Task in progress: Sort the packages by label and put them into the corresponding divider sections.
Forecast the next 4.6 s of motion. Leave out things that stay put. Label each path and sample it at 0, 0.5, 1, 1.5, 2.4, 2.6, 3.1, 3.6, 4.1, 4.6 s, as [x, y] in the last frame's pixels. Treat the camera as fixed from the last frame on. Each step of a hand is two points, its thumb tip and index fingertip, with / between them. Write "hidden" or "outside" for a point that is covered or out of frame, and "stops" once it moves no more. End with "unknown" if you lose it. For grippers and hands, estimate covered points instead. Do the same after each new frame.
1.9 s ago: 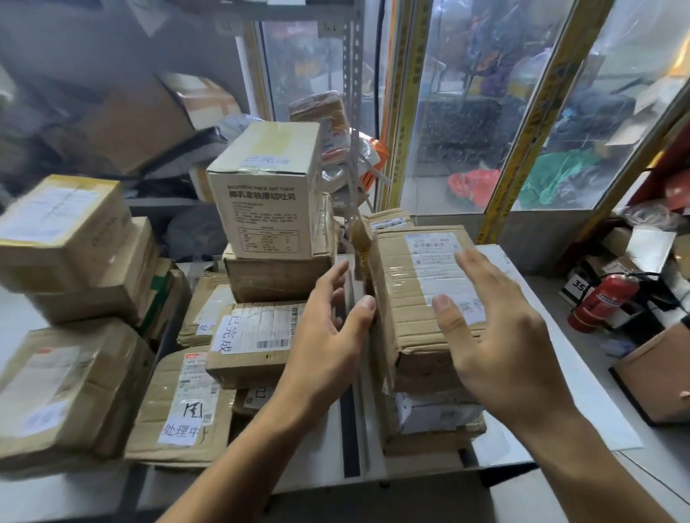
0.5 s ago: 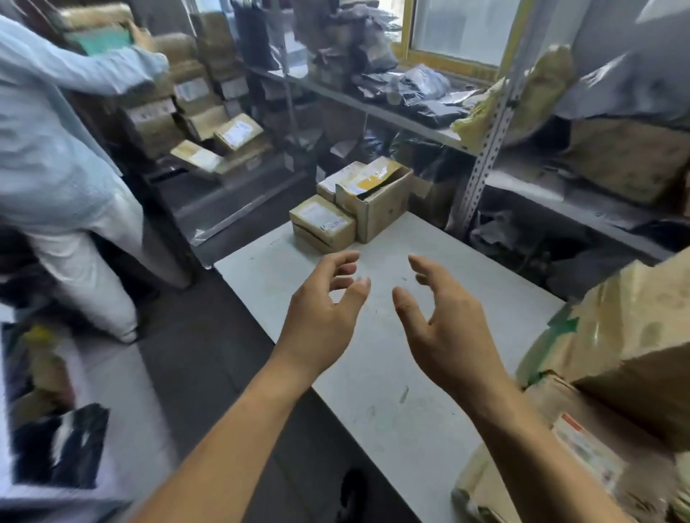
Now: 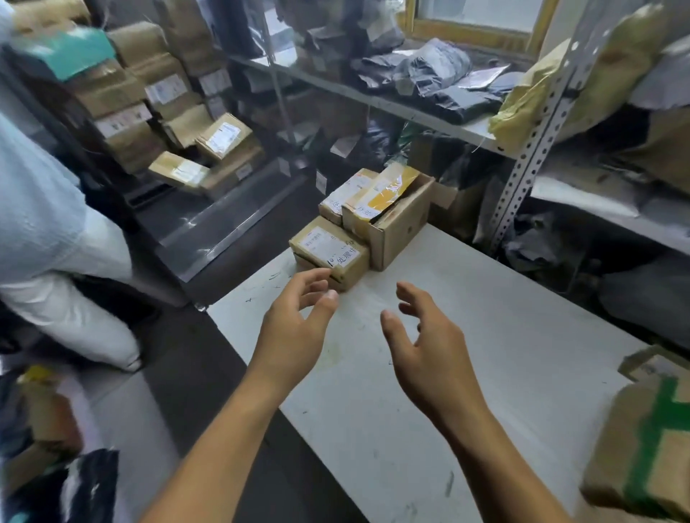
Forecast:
flat cardboard box labeled 处理中: [329, 253] [329, 253] [328, 250] [322, 268] [472, 429] [518, 480] outside hidden outside outside
left hand: [332, 289]/[335, 271] [306, 236]/[309, 224] [306, 241]/[302, 236] [300, 253]/[297, 242] [449, 361]/[458, 349] [500, 381]/[512, 376] outside unknown
right hand: [384, 308]/[398, 274] [349, 254]/[361, 247] [344, 255]/[351, 259] [337, 291]/[342, 289] [536, 515]/[524, 471] outside/[554, 513] outside unknown

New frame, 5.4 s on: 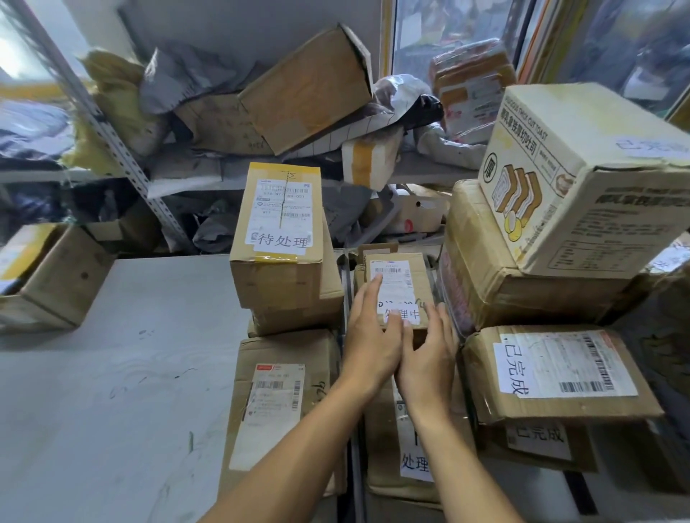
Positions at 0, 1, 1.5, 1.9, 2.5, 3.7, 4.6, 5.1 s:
flat cardboard box labeled 处理中: [396, 291] [391, 306] stops
large cardboard box with yellow tape strip: [51, 276] [51, 276] [51, 276] [51, 276] [75, 275] [112, 269] [240, 76] [295, 144]
left hand: [394, 309]/[381, 271] outside outside outside outside outside outside [179, 167]/[125, 80]
right hand: [407, 319]/[427, 300] outside outside outside/[6, 301] [18, 282]/[37, 277] outside/[17, 258] [117, 106]/outside [270, 190]/[280, 129]

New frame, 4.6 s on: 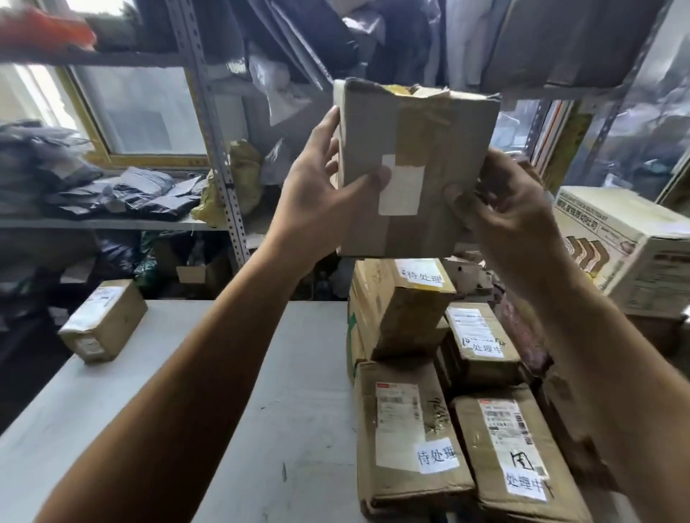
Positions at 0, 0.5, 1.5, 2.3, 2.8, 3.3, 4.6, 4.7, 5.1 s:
large cardboard box with yellow tape strip: [412, 170] [415, 213] [417, 216] [410, 208] stops
small narrow cardboard box labeled 待处理: [103, 320] [103, 320] [103, 320] [103, 320] [103, 320] [103, 320] [123, 325] [133, 329] [190, 368]
left hand: [386, 173]/[340, 114] [422, 220]/[376, 171] [415, 239]/[371, 193] [356, 250]/[311, 203] [169, 279]/[135, 248] [52, 303]/[47, 291] [79, 328]/[86, 321] [86, 336]/[92, 326] [144, 402]/[143, 378]
right hand: [450, 188]/[452, 145] [454, 237]/[457, 203] [454, 258]/[468, 215] [435, 255]/[470, 191] [182, 304]/[198, 242] [95, 307]/[105, 279] [97, 328]/[120, 322] [103, 337]/[128, 329] [172, 403]/[188, 376]

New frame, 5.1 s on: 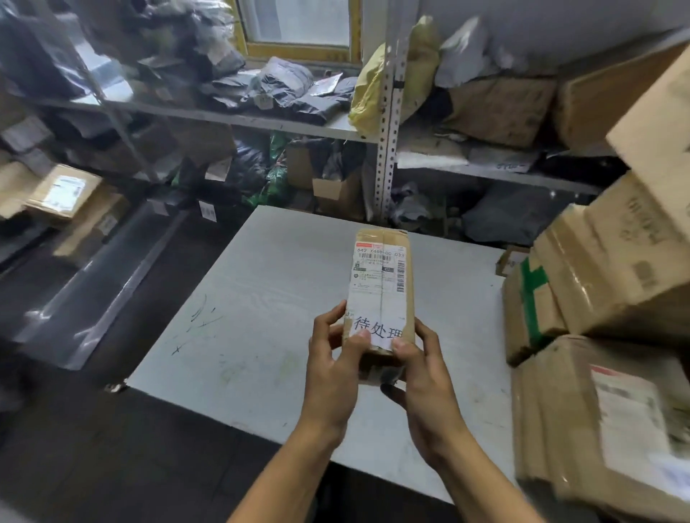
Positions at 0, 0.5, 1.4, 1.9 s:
small narrow cardboard box labeled 待处理: [379, 299] [514, 368] outside outside
left hand: [367, 334]/[354, 305] [529, 450]/[498, 395] outside outside
right hand: [395, 341]/[397, 312] [566, 466]/[555, 405] outside outside

